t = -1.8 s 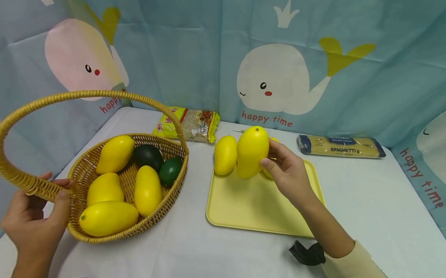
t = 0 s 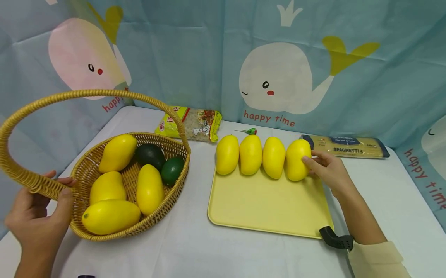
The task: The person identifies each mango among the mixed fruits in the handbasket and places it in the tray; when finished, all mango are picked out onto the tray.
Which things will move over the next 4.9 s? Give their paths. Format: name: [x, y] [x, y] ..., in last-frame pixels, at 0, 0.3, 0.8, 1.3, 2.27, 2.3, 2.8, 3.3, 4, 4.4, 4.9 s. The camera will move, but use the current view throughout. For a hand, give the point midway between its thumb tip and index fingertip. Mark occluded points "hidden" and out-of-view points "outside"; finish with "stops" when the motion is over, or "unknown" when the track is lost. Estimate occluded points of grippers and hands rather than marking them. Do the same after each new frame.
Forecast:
yellow mango: [150, 189] [150, 189] [150, 189] [150, 189] [150, 189] [150, 189] [144, 184] [142, 184] [141, 177] [153, 176] [170, 178]
right hand: [304, 154] [305, 155] [306, 155] [310, 151] [149, 188] [146, 189] [133, 193] [138, 189] [134, 176] [150, 173] [168, 172]

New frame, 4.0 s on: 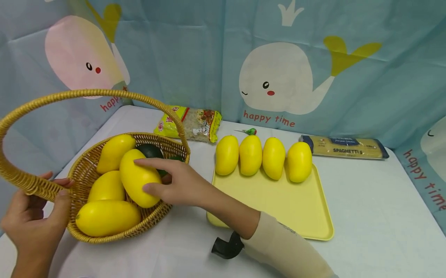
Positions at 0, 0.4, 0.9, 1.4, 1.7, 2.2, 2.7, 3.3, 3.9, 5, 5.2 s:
yellow mango: [140, 178] [152, 178] [169, 179] [190, 186] [205, 194] [224, 194] [223, 201] stops
right hand: [133, 177] [149, 174] [168, 173] [189, 181] [204, 188] [221, 190] [223, 200] [224, 201] [211, 193] [86, 218] [92, 213]

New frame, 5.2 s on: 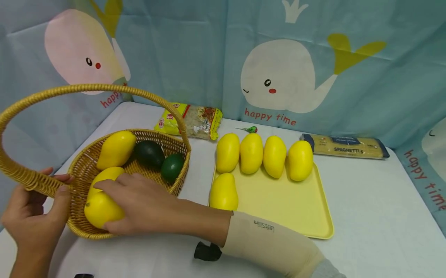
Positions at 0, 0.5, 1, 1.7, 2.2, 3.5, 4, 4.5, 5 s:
yellow mango: [110, 207] [136, 197] [159, 196] [171, 195] [175, 194] [229, 183] [252, 186] [254, 197] [253, 197]
right hand: [92, 210] [124, 197] [163, 198] [178, 200] [176, 199] [232, 184] [254, 187] [257, 195] [255, 196]

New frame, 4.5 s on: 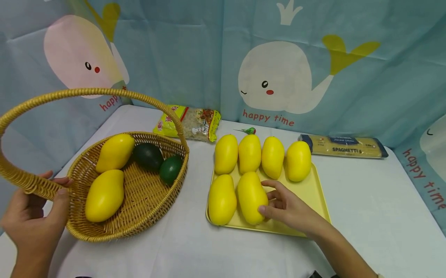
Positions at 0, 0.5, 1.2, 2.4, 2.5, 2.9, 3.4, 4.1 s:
yellow mango: [252, 198] [251, 198] [248, 199] [243, 201] stops
right hand: [256, 196] [253, 197] [252, 198] [206, 185] [190, 186] [113, 203] [79, 220] [88, 216]

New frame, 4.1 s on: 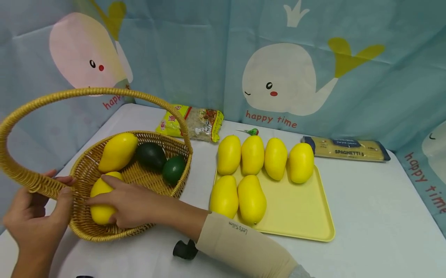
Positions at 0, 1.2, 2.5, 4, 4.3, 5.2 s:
yellow mango: [106, 198] [109, 199] [159, 193] [257, 191] [272, 188] [282, 203]
right hand: [91, 215] [88, 223] [142, 218] [244, 203] [260, 203] [272, 214]

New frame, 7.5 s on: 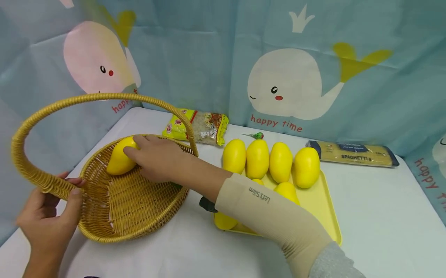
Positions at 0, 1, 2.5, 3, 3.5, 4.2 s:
yellow mango: [124, 156] [113, 213] [99, 195] [97, 209] [102, 212] [126, 197]
dark green avocado: hidden [151, 167] [120, 167] stops
right hand: [128, 162] [107, 206] [92, 190] [96, 206] [98, 213] [119, 200]

